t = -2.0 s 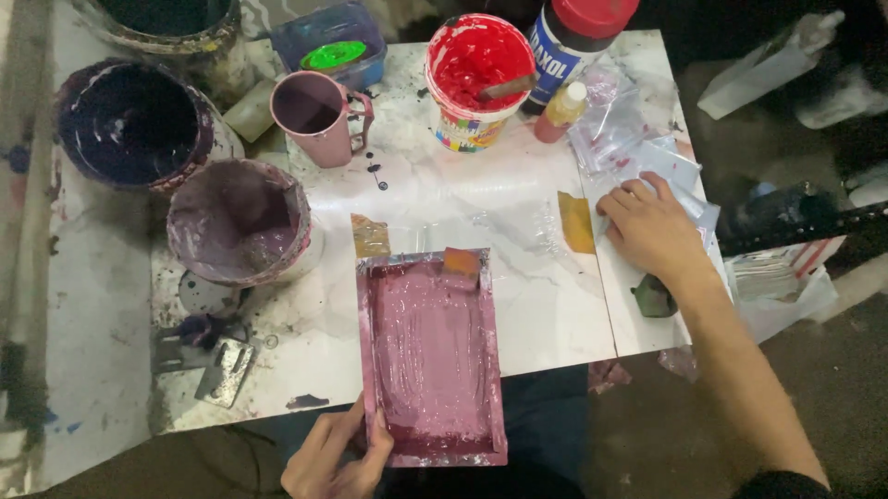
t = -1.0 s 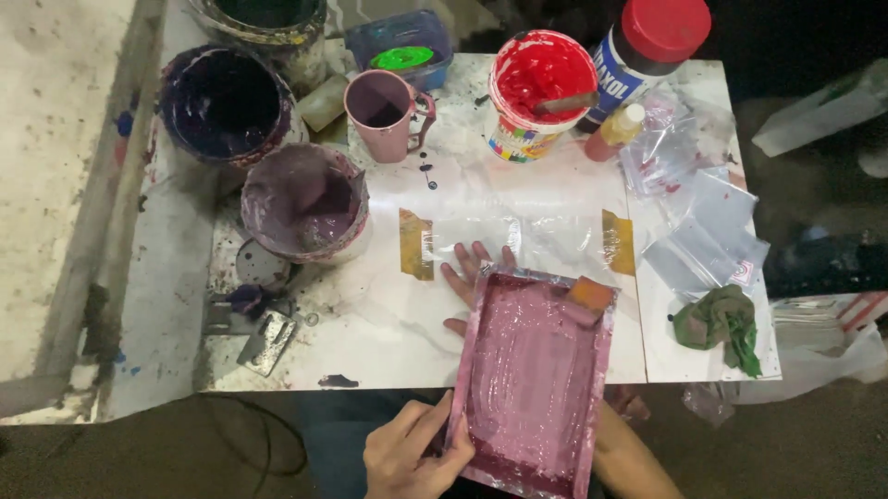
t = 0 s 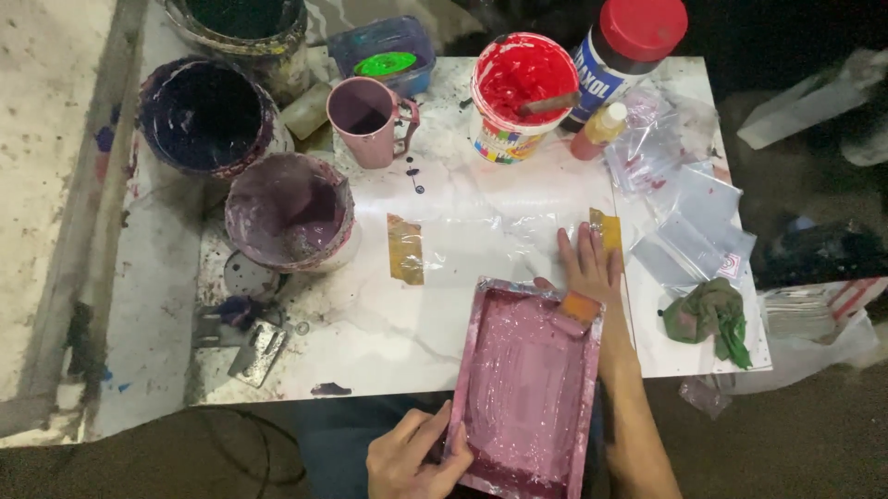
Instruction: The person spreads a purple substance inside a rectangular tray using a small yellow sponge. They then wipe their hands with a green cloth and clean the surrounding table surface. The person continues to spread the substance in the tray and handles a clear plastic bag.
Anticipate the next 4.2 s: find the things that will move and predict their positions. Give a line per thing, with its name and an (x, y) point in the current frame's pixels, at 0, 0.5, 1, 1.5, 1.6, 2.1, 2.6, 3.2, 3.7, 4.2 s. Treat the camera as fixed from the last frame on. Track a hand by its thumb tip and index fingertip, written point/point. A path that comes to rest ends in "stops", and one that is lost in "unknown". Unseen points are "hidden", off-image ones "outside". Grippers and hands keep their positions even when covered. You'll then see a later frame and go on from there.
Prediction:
purple-stained rectangular tray frame: (527, 390) (497, 379) (439, 368) (436, 366) (439, 362) (469, 340) (533, 304) (508, 278) (425, 250) (419, 246)
small yellow-orange sponge squeegee: (579, 312) (541, 294) (465, 278) (460, 279) (464, 277) (494, 258) (560, 234) (545, 210) (448, 184) (443, 182)
left hand: (456, 423)/(455, 407) (434, 417)/(430, 403) (381, 412)/(377, 399) (381, 411)/(375, 399) (383, 408)/(379, 398) (418, 389)/(411, 376) (478, 347)/(466, 331) (415, 283)/(407, 244) (371, 269)/(368, 234) (365, 258)/(367, 232)
right hand: (537, 283)/(560, 231) (569, 311)/(568, 238) (452, 293)/(441, 238) (521, 275)/(532, 226) (535, 279)/(549, 228) (541, 359)/(538, 323) (578, 346)/(589, 319) (549, 319)/(558, 294) (465, 283)/(475, 259) (458, 279)/(468, 255)

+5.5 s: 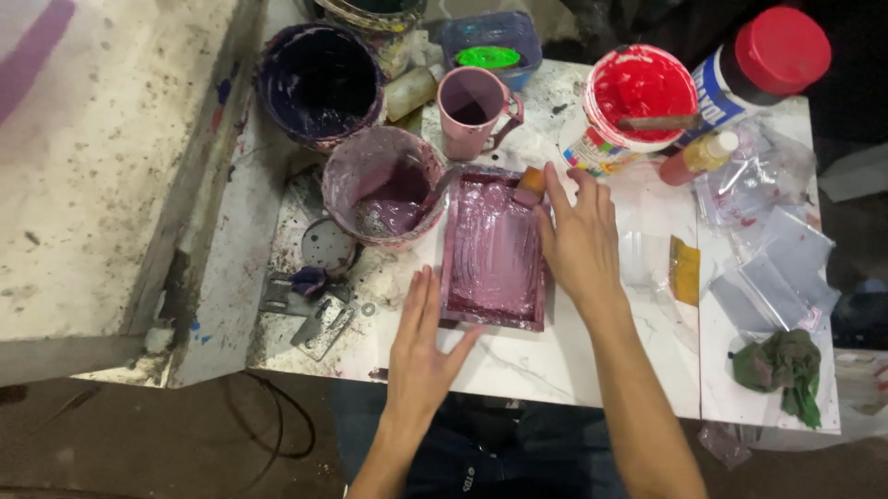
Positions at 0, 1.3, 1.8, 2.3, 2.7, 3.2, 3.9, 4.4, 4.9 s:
small yellow-orange sponge squeegee: (530, 186) (495, 208) (500, 254) (503, 272) (494, 281) (500, 241) (505, 290) (505, 227) (496, 283)
right hand: (538, 209)/(547, 170) (501, 224)/(499, 213) (512, 263)/(504, 250) (508, 277)/(502, 264) (504, 290)/(498, 286) (517, 260)/(501, 249) (511, 298)/(506, 290) (512, 239)/(505, 227) (502, 292)/(497, 286)

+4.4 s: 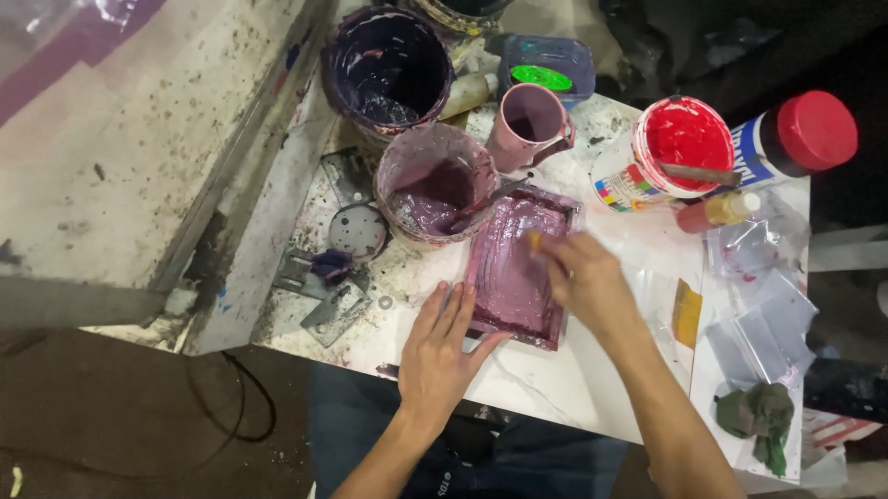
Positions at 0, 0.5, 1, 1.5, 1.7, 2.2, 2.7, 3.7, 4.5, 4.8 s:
purple-stained rectangular tray frame: (520, 265) (520, 265) (520, 265) (520, 265) (520, 265) (520, 265) (520, 265) (526, 269) (683, 410) (630, 352)
small yellow-orange sponge squeegee: (536, 243) (517, 296) (516, 307) (550, 214) (552, 211) (557, 211) (557, 211) (560, 204) (751, 345) (678, 290)
left hand: (512, 337)/(469, 289) (511, 335)/(468, 291) (511, 333)/(475, 288) (511, 338)/(475, 292) (511, 337)/(475, 290) (511, 351)/(474, 288) (480, 340)/(482, 320) (479, 343)/(478, 328) (597, 479)/(593, 459) (580, 421)/(576, 406)
right hand: (542, 255)/(538, 243) (523, 306)/(520, 299) (525, 322)/(518, 321) (558, 215)/(555, 207) (561, 214)/(560, 203) (585, 292)/(583, 283) (635, 315)/(632, 303) (628, 288)/(623, 267) (708, 367)/(693, 348) (730, 402)/(695, 368)

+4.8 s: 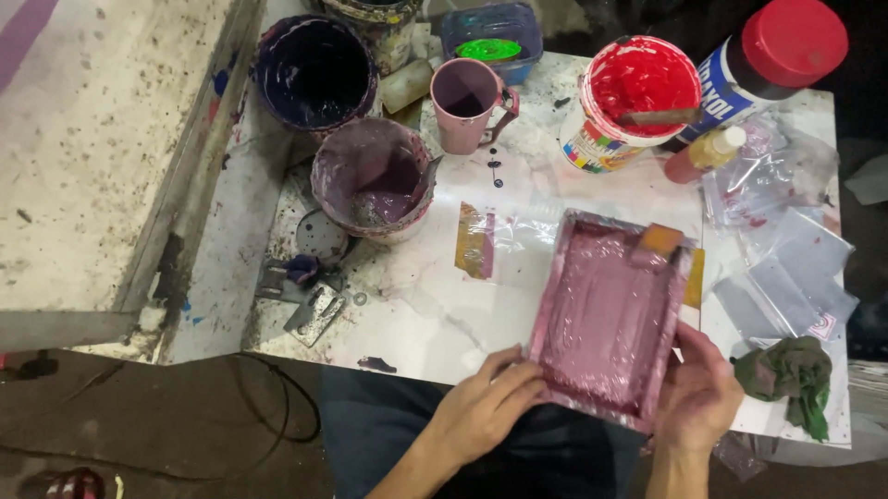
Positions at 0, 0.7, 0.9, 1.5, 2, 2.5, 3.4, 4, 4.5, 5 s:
purple-stained rectangular tray frame: (610, 317) (535, 256) stops
small yellow-orange sponge squeegee: (658, 244) (564, 190) (565, 187) (562, 189) (564, 188) (564, 189) (567, 189) (571, 190) (577, 197) (560, 281)
left hand: (544, 393)/(539, 378) (497, 333)/(494, 315) (497, 333)/(495, 315) (497, 331)/(495, 314) (499, 329)/(494, 313) (495, 331)/(497, 316) (493, 331)/(495, 317) (501, 334)/(501, 312) (522, 328)/(495, 262) (520, 332)/(492, 264)
right hand: (719, 359)/(684, 326) (587, 284)/(592, 255) (590, 283)/(594, 253) (589, 277)/(593, 250) (588, 278)/(592, 252) (587, 279)/(591, 254) (586, 281)/(591, 255) (605, 235)/(609, 206) (573, 215)/(582, 200) (573, 282)/(571, 281)

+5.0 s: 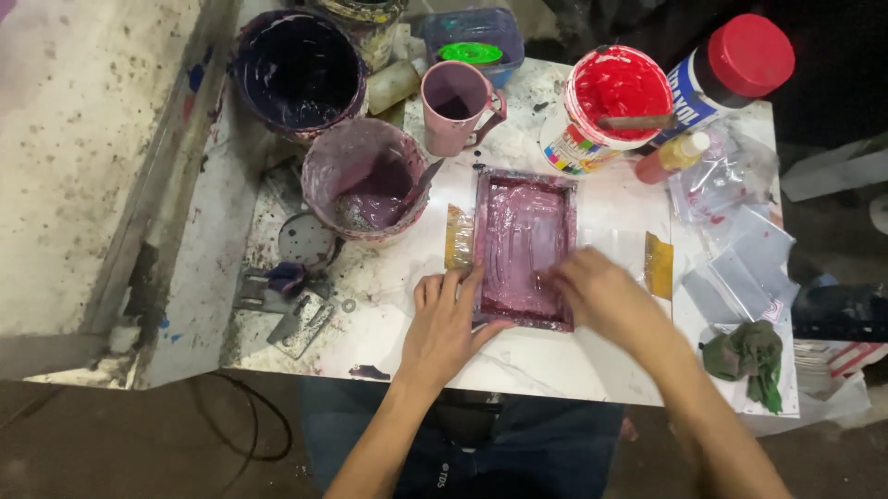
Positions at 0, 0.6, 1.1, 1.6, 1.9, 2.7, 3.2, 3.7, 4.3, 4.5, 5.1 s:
small yellow-orange sponge squeegee: (548, 277) (506, 207) (531, 227) (547, 210) (540, 220) (522, 261) (527, 284) (527, 273) (538, 258) (544, 276) (526, 292)
right hand: (560, 278)/(558, 277) (512, 219)/(507, 210) (535, 242)/(530, 229) (547, 219)/(554, 212) (541, 219)/(545, 215) (537, 264)/(529, 261) (539, 294)/(536, 297) (539, 286)/(539, 288) (554, 274)/(542, 271) (548, 283)/(543, 280) (541, 298)/(530, 295)

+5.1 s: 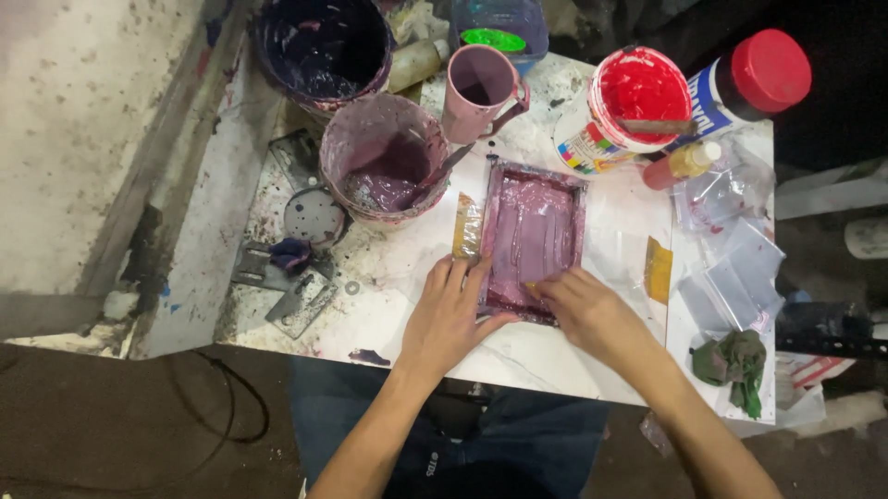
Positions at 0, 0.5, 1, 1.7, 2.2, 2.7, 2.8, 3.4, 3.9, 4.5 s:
purple-stained rectangular tray frame: (533, 244) (533, 244) (533, 244) (533, 244) (533, 244) (533, 244) (533, 244) (533, 244) (538, 247) (581, 260)
small yellow-orange sponge squeegee: (534, 288) (557, 206) (568, 201) (573, 198) (570, 199) (568, 185) (570, 186) (566, 185) (569, 185) (605, 194)
left hand: (515, 321)/(488, 258) (515, 321)/(489, 258) (516, 322)/(490, 257) (516, 323)/(490, 258) (516, 323)/(490, 257) (516, 323)/(489, 260) (515, 324)/(488, 259) (514, 318)/(483, 255) (484, 281)/(467, 232) (491, 289)/(461, 233)
right hand: (548, 295)/(537, 291) (564, 217)/(572, 213) (581, 214)/(583, 209) (583, 209)/(580, 201) (583, 207)/(575, 200) (582, 192)/(567, 176) (575, 192)/(565, 167) (590, 241)/(595, 233) (568, 283)/(575, 277) (605, 300)/(608, 285)

